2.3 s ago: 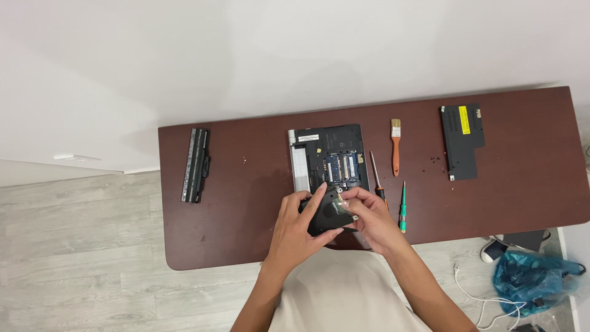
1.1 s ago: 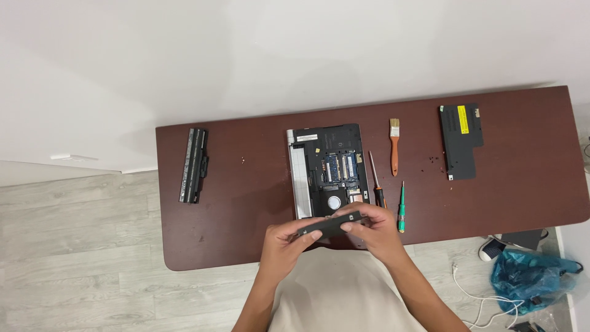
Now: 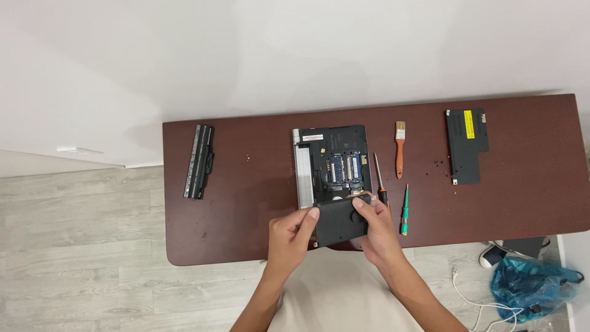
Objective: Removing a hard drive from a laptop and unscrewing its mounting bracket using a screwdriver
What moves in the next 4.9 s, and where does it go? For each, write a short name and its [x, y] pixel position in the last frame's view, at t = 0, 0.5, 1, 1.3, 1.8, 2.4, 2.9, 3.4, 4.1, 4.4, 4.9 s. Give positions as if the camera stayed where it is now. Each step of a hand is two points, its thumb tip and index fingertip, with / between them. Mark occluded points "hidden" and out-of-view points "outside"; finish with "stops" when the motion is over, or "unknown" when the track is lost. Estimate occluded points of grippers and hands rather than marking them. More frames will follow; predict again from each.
laptop hard drive in black mounting bracket: [339, 220] [339, 206] [337, 200] [338, 207] [336, 247] [330, 213] [328, 213] [319, 214] [304, 221] [308, 226] [308, 225]
screwdriver with black and orange handle: [381, 184] [381, 184] [381, 184] [381, 184] [381, 184] [381, 184] [381, 184] [387, 188] [399, 220] [394, 225] [395, 224]
left hand: [316, 212]/[299, 235] [329, 220]/[329, 207] [323, 215]/[325, 206] [324, 218]/[329, 206] [336, 233]/[352, 198] [328, 200]/[332, 189] [336, 201]/[330, 190] [330, 198]/[327, 191] [305, 206]/[304, 198] [313, 214]/[309, 205] [315, 214]/[311, 204]
right hand: [355, 201]/[350, 202] [357, 188]/[355, 192] [357, 186]/[355, 189] [361, 200]/[363, 199] [346, 247]/[339, 239] [343, 200]/[344, 191] [365, 194]/[368, 186] [381, 205]/[390, 201] [410, 234]/[409, 225] [411, 240]/[406, 225] [412, 241]/[406, 223]

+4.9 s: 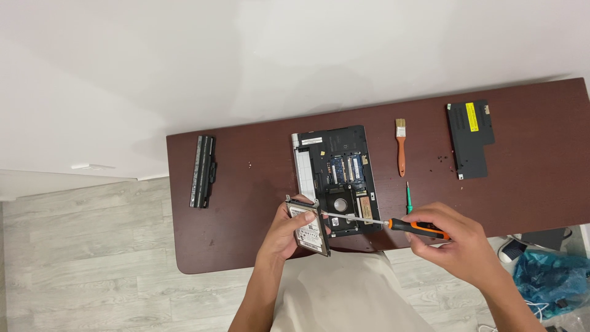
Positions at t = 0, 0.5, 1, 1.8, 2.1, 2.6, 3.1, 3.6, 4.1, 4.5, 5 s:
screwdriver with black and orange handle: [385, 223] [387, 221] [386, 222] [388, 223] [389, 223] [389, 224] [388, 222] [386, 222] [384, 232] [388, 231] [390, 251]
left hand: [314, 216]/[310, 206] [318, 214]/[312, 206] [320, 211]/[314, 206] [317, 215]/[318, 203] [317, 216]/[318, 205] [319, 215]/[316, 205] [321, 216]/[318, 205] [321, 214]/[319, 205] [318, 216]/[317, 208] [319, 217]/[317, 208] [308, 227]/[312, 218]
right hand: [411, 239]/[403, 221] [413, 237]/[406, 221] [412, 236]/[405, 222] [413, 236]/[405, 223] [415, 234]/[411, 224] [409, 246]/[402, 222] [404, 235]/[409, 224] [400, 227]/[394, 227] [393, 229]/[418, 257] [398, 235]/[391, 238] [407, 268]/[399, 247]

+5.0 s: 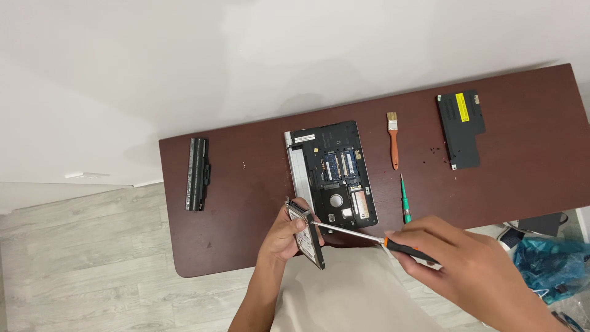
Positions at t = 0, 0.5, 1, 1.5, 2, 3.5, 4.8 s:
laptop hard drive in black mounting bracket: [306, 233] [300, 222] [302, 221] [303, 221] [302, 220] [300, 209] [297, 203]
screwdriver with black and orange handle: [380, 240] [378, 224] [380, 217] [379, 220] [377, 215] [367, 203] [364, 198]
left hand: [302, 223]/[306, 214] [314, 217]/[313, 206] [317, 214]/[316, 203] [323, 220]/[321, 204] [322, 221]/[320, 206] [318, 204]/[315, 192] [315, 197]/[312, 186]
right hand: [401, 257]/[391, 237] [394, 246]/[396, 226] [387, 225]/[393, 226] [383, 236]/[384, 221] [383, 223]/[386, 224] [374, 217]/[371, 197] [371, 203]/[373, 199]

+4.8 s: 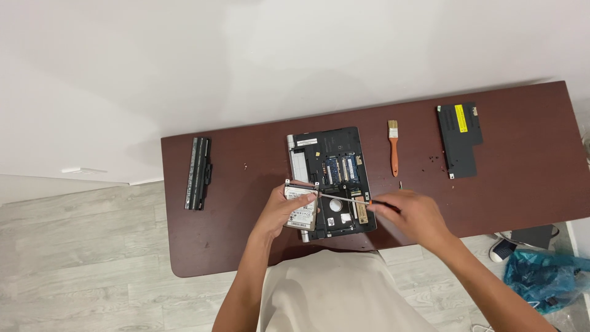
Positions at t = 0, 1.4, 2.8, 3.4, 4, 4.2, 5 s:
screwdriver with black and orange handle: [366, 204] [359, 191] [367, 193] [346, 210] [341, 218] [343, 212] [349, 212]
tiny silver screw: hidden hidden [244, 168] [268, 179] [301, 195] [304, 193] [318, 188]
left hand: [319, 200]/[316, 190] [312, 187]/[292, 181] [245, 171]/[239, 167] [275, 185]/[278, 181] [299, 195]/[304, 194] [301, 193]/[305, 193] [315, 225]/[299, 175]
right hand: [373, 209]/[375, 205] [355, 201]/[353, 201] [365, 206]/[362, 202] [348, 223]/[341, 219] [344, 228]/[339, 217] [349, 222]/[345, 209] [351, 223]/[348, 210]

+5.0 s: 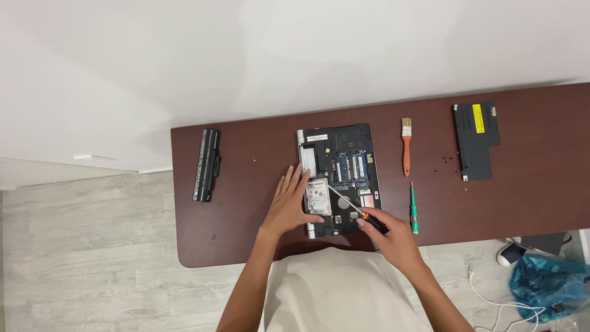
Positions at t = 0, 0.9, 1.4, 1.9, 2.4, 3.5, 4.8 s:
laptop hard drive in black mounting bracket: [318, 196] [314, 205] [302, 194] [305, 195] [305, 198] [313, 195] [310, 196]
screwdriver with black and orange handle: [360, 212] [372, 207] [363, 215] [365, 227] [364, 229] [371, 224] [369, 224]
tiny silver screw: [329, 186] [343, 177] [309, 193] [317, 214] [316, 219] hidden hidden
left hand: [324, 223]/[310, 171] [318, 213]/[309, 182] [295, 182]/[304, 193] [308, 198]/[310, 188] [312, 202]/[311, 187] [328, 204]/[315, 183] [328, 209]/[317, 187]
right hand: [361, 223]/[359, 210] [374, 221]/[371, 207] [379, 230]/[376, 213] [380, 240]/[374, 224] [382, 241]/[374, 227] [379, 228]/[374, 224] [377, 235]/[372, 222]

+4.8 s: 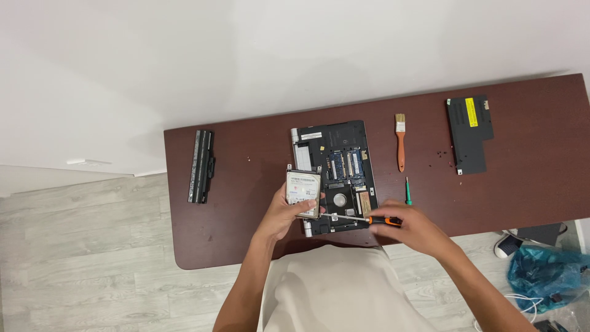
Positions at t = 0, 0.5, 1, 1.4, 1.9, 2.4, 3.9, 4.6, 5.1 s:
laptop hard drive in black mounting bracket: [303, 194] [304, 189] [306, 188] [307, 188] [308, 185] [312, 188] [310, 189] [302, 187] [322, 207]
screwdriver with black and orange handle: [364, 219] [365, 222] [366, 221] [367, 220] [366, 220] [369, 221] [365, 222] [371, 208] [381, 200]
left hand: [322, 206]/[311, 185] [322, 201]/[313, 181] [324, 200]/[315, 179] [327, 202]/[317, 180] [327, 200]/[318, 178] [329, 202]/[321, 180] [328, 202]/[318, 182] [302, 193]/[298, 178] [324, 206]/[325, 193]
right hand: [372, 230]/[367, 218] [369, 238]/[368, 225] [372, 241]/[373, 221] [374, 237]/[376, 219] [371, 239]/[372, 221] [375, 235]/[378, 226] [369, 222]/[378, 238] [379, 214]/[374, 216] [387, 206]/[380, 209]

